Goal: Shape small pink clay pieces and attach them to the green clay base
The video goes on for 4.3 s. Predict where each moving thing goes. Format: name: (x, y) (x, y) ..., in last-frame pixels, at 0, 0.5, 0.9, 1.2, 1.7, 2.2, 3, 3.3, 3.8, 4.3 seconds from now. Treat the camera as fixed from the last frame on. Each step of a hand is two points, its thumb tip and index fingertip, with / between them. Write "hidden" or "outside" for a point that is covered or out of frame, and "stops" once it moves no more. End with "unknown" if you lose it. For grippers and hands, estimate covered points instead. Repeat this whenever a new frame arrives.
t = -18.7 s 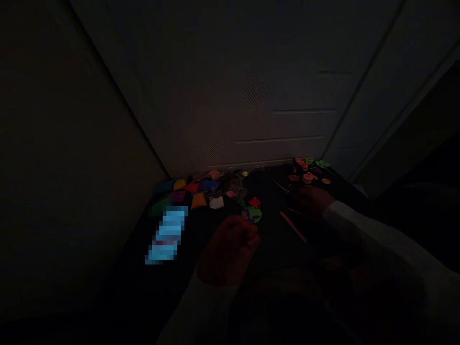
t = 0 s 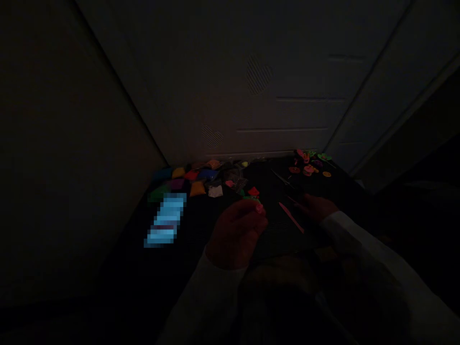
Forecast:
metal scissors: (287, 182) (284, 183) (283, 171) hidden hidden hidden hidden hidden hidden hidden
small pink clay piece: (259, 207) (263, 214) (250, 203) (250, 199) (255, 201) (251, 200) (256, 203) stops
left hand: (261, 212)/(256, 208) (262, 217)/(258, 212) (246, 209)/(247, 205) (244, 202)/(247, 201) (251, 207)/(251, 205) (250, 209)/(246, 201) (254, 207)/(247, 203) (254, 208)/(247, 205) (254, 205)/(247, 203) (254, 204)/(249, 200)
right hand: (297, 203)/(303, 204) (291, 190)/(289, 185) (302, 183)/(294, 172) (338, 235)/(321, 208) (340, 235)/(320, 212) (337, 237)/(316, 214) (327, 239)/(309, 215) stops

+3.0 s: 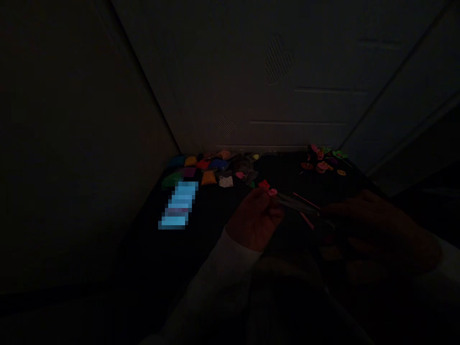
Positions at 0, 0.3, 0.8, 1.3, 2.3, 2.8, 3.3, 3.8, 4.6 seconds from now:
metal scissors: hidden hidden hidden hidden hidden (292, 216) (284, 208) (267, 179) (264, 184)
small pink clay piece: (272, 193) (273, 192) (272, 191) (273, 190) (275, 186) (259, 204) (259, 209) (254, 203) (244, 192)
left hand: (269, 196)/(264, 191) (270, 197)/(264, 193) (270, 194)/(264, 191) (270, 193)/(266, 189) (264, 196)/(262, 193) (235, 197)/(236, 193) (239, 201)/(243, 197) (229, 185)/(247, 181) (223, 167)/(245, 160)
right hand: (343, 234)/(326, 209) (343, 233)/(324, 209) (341, 233)/(322, 209) (342, 232)/(322, 209) (338, 220)/(323, 202) (309, 224)/(300, 214) (306, 225)/(297, 216) (305, 215)/(292, 205) (300, 204)/(284, 195)

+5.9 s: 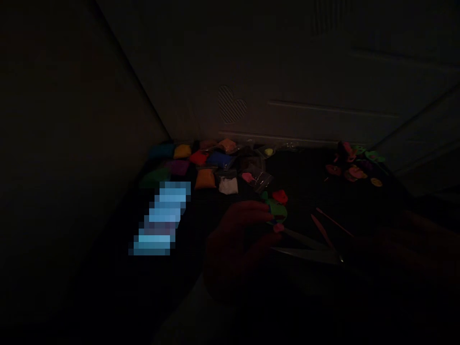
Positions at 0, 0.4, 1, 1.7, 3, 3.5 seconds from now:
metal scissors: hidden hidden (330, 254) (333, 190) (339, 185) (339, 185)
small pink clay piece: (278, 228) (277, 228) (274, 226) (266, 220) (304, 232) (303, 231)
left hand: (275, 237)/(272, 219) (273, 233)/(275, 224) (271, 232)/(275, 224) (266, 223)/(269, 220) (298, 241)/(308, 229) (296, 242)/(309, 228)

